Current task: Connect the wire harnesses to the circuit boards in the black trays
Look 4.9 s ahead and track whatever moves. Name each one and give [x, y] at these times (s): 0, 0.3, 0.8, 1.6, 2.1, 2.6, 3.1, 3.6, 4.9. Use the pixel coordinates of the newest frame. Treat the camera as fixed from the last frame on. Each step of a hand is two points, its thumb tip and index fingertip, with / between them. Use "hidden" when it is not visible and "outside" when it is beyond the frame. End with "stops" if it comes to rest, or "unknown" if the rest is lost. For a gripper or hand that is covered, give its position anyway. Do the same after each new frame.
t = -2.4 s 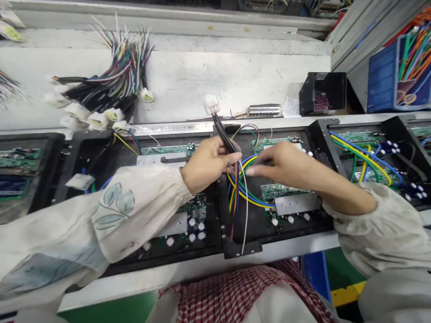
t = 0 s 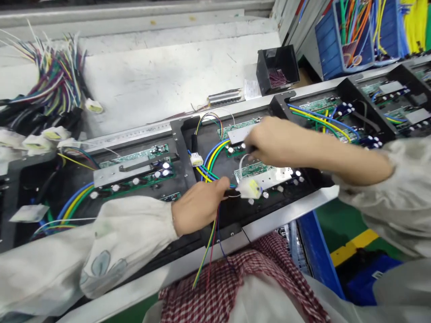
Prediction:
black-sleeved wire harness with white connector: [222, 192] [205, 157] [195, 153] [197, 146] [197, 145] [197, 146] [197, 145] [194, 143] [200, 146]
left hand: [219, 195]/[224, 195] [222, 167]/[215, 161] [212, 159]/[205, 155] [212, 150]/[209, 151] stops
right hand: [248, 157]/[251, 158] [253, 161]/[253, 159] [250, 162]/[252, 160] [237, 174]/[238, 173] [239, 172]/[238, 172] [237, 185]/[238, 181] [236, 174]/[238, 174] [234, 189]/[235, 189] [238, 177]/[240, 175]

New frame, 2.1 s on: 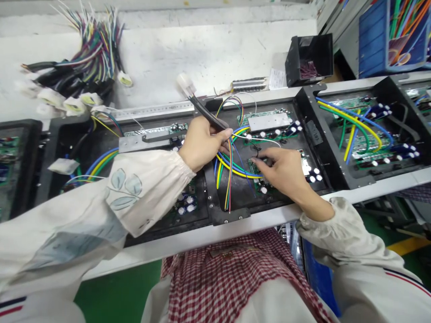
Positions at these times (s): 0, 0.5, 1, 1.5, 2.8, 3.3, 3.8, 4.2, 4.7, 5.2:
black-sleeved wire harness with white connector: [218, 124] [219, 125] [218, 124] [215, 121] [220, 126] [220, 125] [219, 124] [237, 181] [234, 180] [230, 164]
left hand: [231, 133]/[229, 131] [232, 131]/[228, 131] [233, 132]/[228, 131] [233, 130]/[228, 129] [231, 135]/[228, 131] [231, 135]/[231, 131] [233, 134]/[230, 131] [228, 170]/[229, 176] [234, 174]/[229, 177] [237, 171]/[229, 168]
right hand: [254, 159]/[253, 159] [251, 171]/[252, 168] [251, 161]/[253, 162] [248, 174]/[249, 174] [252, 165]/[254, 163] [253, 166]/[255, 165] [248, 180]/[248, 177] [256, 166]/[254, 165] stops

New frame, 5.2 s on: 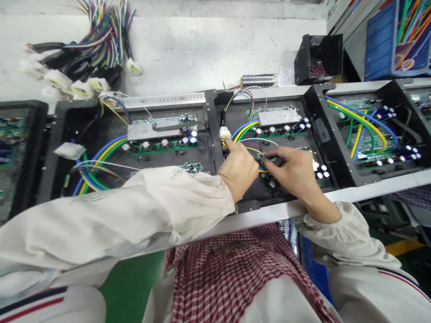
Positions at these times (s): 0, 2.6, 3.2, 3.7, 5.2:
black-sleeved wire harness with white connector: [239, 157] [233, 149] stops
black tray with two circuit boards: [273, 149] [273, 149] [273, 149] [273, 149] [177, 183]
left hand: [246, 164]/[237, 162] [246, 205]/[245, 207] [248, 201]/[246, 201] [250, 203]/[243, 203] [117, 306]/[111, 276]

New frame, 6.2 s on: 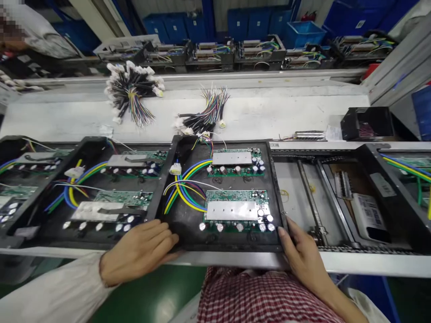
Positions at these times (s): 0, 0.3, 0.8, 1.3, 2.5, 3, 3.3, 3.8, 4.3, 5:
black tray with two circuit boards: [412, 188] [412, 188] [412, 188] [412, 188] [412, 188] [415, 193] [416, 194] [373, 199] [332, 200] [320, 203]
left hand: [178, 248]/[175, 243] [216, 200]/[221, 196] [254, 169]/[244, 173] [218, 179]/[211, 180] [225, 170]/[223, 168] [242, 159]/[234, 153] [335, 180]/[337, 177] [324, 199]/[319, 197] [298, 192]/[294, 198] [313, 176]/[307, 165]
right hand: [280, 230]/[275, 217] [279, 229]/[275, 216] [279, 230]/[275, 216] [280, 232]/[276, 216] [303, 238]/[293, 218] unknown

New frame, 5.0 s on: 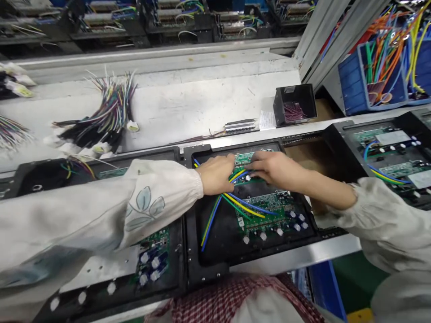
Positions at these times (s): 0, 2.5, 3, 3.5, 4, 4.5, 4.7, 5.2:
aluminum heat sink bar with transistors: hidden hidden outside outside [243, 152] [245, 160] stops

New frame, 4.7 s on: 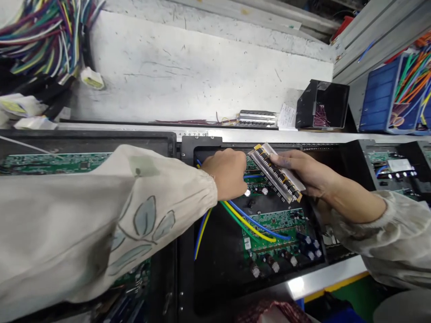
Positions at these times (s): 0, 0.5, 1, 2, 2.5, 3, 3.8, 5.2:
aluminum heat sink bar with transistors: [277, 173] [277, 174] [275, 174] [270, 174] stops
left hand: [236, 181]/[236, 180] [239, 179]/[237, 183] [235, 181]/[236, 178] [233, 180]/[243, 176] [232, 178]/[244, 174] [236, 176]/[254, 166] [236, 178]/[255, 169] [246, 179]/[255, 172]
right hand: [266, 160]/[266, 167] [273, 163]/[265, 168] [273, 180]/[259, 167] [267, 180]/[259, 168] [266, 180]/[259, 168] [295, 176]/[282, 158] [288, 178]/[274, 166] [287, 177]/[274, 164]

